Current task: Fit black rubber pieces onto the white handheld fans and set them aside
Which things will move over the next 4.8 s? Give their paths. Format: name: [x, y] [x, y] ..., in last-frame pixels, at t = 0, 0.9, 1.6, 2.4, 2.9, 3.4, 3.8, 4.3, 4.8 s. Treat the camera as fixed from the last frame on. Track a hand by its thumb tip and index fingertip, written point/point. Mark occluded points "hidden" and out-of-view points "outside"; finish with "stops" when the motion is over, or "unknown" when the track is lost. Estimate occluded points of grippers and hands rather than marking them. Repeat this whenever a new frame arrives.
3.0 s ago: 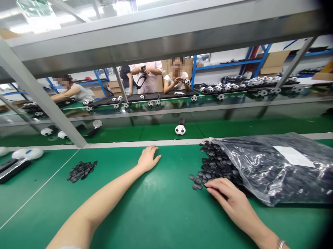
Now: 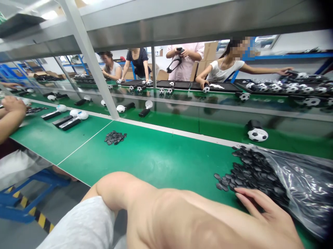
white soccer-ball fan with black handle: [123, 108] [123, 108] [123, 108] [156, 93] [190, 149] [193, 161] [196, 157] [195, 157] [201, 159]

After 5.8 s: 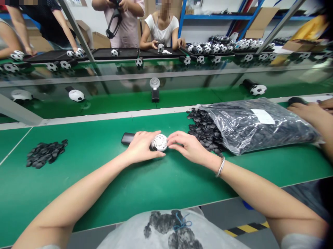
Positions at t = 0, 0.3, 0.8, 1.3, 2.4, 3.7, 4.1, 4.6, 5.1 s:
left hand: [164, 155]/[162, 133] [167, 152]/[162, 135] [165, 150]/[164, 136] [165, 155]/[165, 137] [160, 158]/[165, 140] [162, 155]/[167, 142] [159, 154]/[159, 138] [153, 153]/[159, 138] [154, 151]/[159, 135]
right hand: [170, 146]/[168, 147] [164, 148]/[165, 146] [163, 147]/[164, 137] [168, 150]/[168, 142] [175, 148]/[169, 148] [161, 151]/[164, 147] [178, 149]/[175, 148] [183, 152]/[182, 151] [187, 152]/[184, 153]

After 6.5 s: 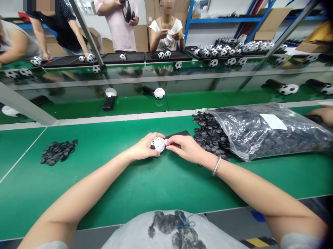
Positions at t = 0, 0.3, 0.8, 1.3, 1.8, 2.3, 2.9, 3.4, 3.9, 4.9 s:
small black rubber piece: hidden hidden [155, 170] [159, 161] [164, 145] [161, 149] [162, 147] [162, 148] [161, 147] hidden
right hand: [168, 148]/[167, 148] [165, 148]/[165, 149] [162, 173]/[158, 166] [163, 166]/[160, 165] [167, 146]/[163, 146] [165, 150]/[162, 150] [164, 147]/[165, 147] [163, 148]/[164, 147] [162, 148]/[165, 147] [169, 146]/[163, 145]

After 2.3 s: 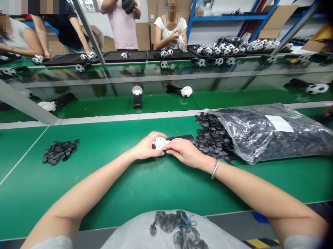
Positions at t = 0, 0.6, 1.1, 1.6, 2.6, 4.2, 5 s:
white soccer-ball fan with black handle: [162, 143] [162, 143] [161, 141] [161, 141] [162, 142] [145, 93] [165, 97]
white soccer-ball fan with black handle: [137, 95] [137, 95] [137, 95] [137, 95] [137, 95] [183, 86] [164, 120]
left hand: [164, 154]/[166, 139] [165, 152]/[167, 139] [165, 152]/[167, 139] [164, 151]/[167, 139] [164, 155]/[165, 137] [148, 100]/[142, 94] [162, 130]/[161, 117]
right hand: [168, 151]/[164, 150] [166, 148]/[167, 148] [165, 149]/[167, 147] [165, 148]/[167, 148] [171, 147]/[166, 146] [180, 101]/[187, 94] [191, 145]/[190, 142]

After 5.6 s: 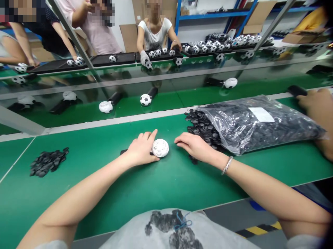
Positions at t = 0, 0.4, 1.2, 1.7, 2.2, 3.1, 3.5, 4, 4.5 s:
left hand: [158, 157]/[157, 131] [162, 154]/[157, 133] [163, 154]/[161, 137] [163, 154]/[162, 137] [163, 154]/[161, 136] [160, 153]/[164, 133] [167, 150]/[165, 136] [159, 155]/[167, 138] [158, 155]/[168, 139]
right hand: [178, 144]/[175, 145] [169, 153]/[167, 153] [163, 152]/[164, 140] [164, 152]/[163, 137] [184, 134]/[185, 134] [169, 149]/[167, 149] [165, 149]/[166, 142] [189, 124]/[190, 125] [174, 143]/[171, 143]

